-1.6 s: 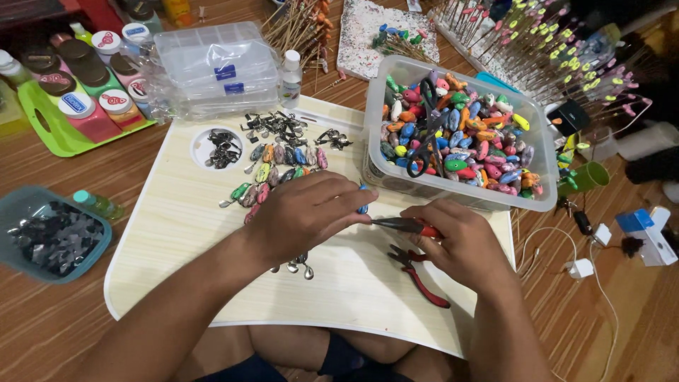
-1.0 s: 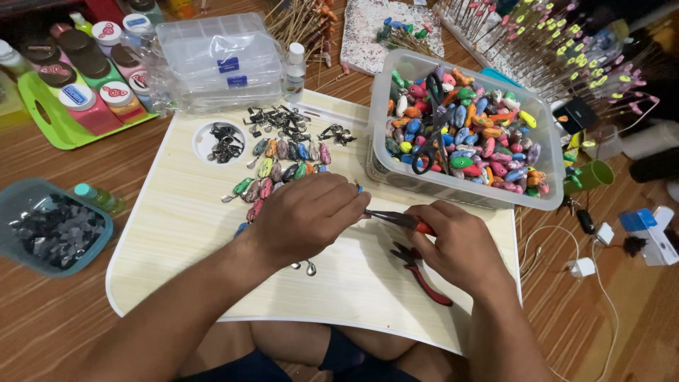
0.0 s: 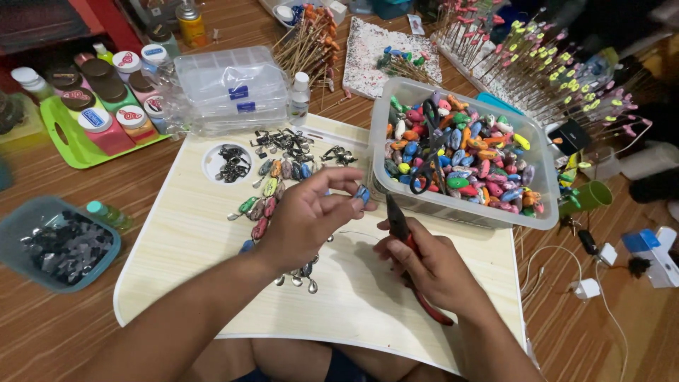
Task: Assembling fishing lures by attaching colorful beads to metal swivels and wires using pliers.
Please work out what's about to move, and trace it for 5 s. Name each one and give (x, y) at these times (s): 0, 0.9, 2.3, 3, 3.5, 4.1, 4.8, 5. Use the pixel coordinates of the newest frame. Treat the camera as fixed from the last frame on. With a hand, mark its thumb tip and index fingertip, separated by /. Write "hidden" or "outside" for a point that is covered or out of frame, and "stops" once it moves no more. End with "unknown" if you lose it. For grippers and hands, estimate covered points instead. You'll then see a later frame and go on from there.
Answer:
blue fishing lure: (362, 195) (371, 215) (364, 214) hidden hidden (363, 204) (379, 218) (382, 226)
left hand: (354, 208)/(362, 177) (370, 225)/(382, 203) (357, 218)/(373, 199) (361, 212)/(373, 200) (359, 215)/(370, 203) (356, 217)/(355, 201) (372, 227)/(379, 211) (378, 232)/(386, 213)
right hand: (392, 243)/(381, 230) (395, 239)/(384, 220) (413, 252)/(402, 220) (411, 244)/(403, 226) (413, 242)/(413, 225) (402, 244)/(407, 226) (388, 237)/(396, 220) (392, 249)/(392, 225)

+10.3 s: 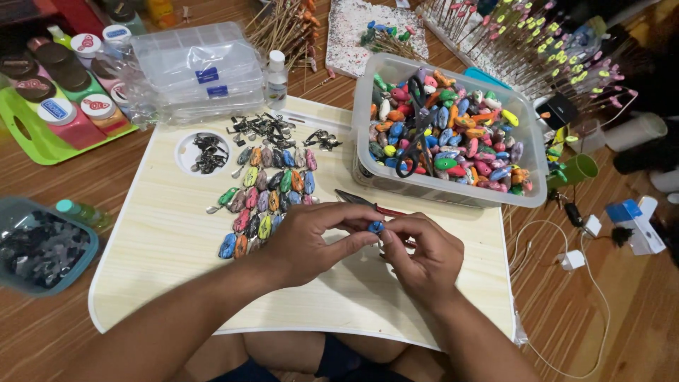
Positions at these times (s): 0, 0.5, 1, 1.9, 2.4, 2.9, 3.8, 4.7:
blue fishing lure: (376, 227) (378, 230) (377, 230) (370, 225) (373, 221) (373, 223) (372, 224) (362, 208)
left hand: (370, 238)/(377, 213) (374, 239)/(380, 218) (372, 241)/(382, 219) (366, 230)/(379, 214) (365, 227)/(377, 202) (358, 221)/(371, 203) (356, 222)/(369, 205) (347, 205)/(360, 188)
right hand: (383, 229)/(384, 226) (393, 226)/(386, 233) (388, 232)/(388, 233) (383, 238)/(388, 219) (378, 241)/(389, 224) (376, 242)/(390, 232) (374, 240)/(387, 234) (375, 231)/(394, 226)

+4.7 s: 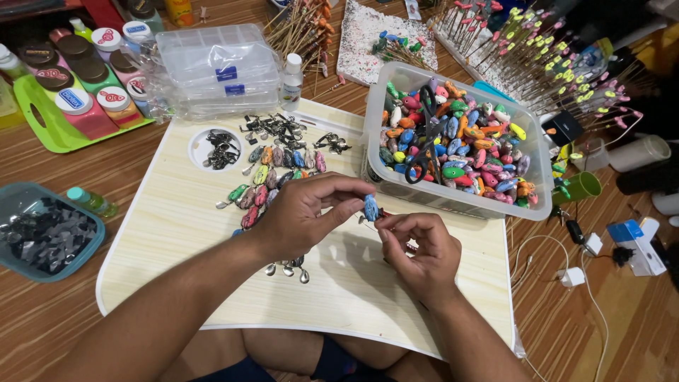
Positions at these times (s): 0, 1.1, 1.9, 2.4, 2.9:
blue fishing lure: (370, 208) (379, 224) (379, 221) stops
left hand: (356, 204)/(369, 188) (367, 227)/(369, 215) (365, 225)/(369, 211) (364, 219)/(370, 193) (364, 214)/(376, 199)
right hand: (382, 232)/(401, 227) (380, 233)/(385, 213) (385, 228)/(390, 214) (381, 232)/(390, 216) (377, 232)/(389, 221)

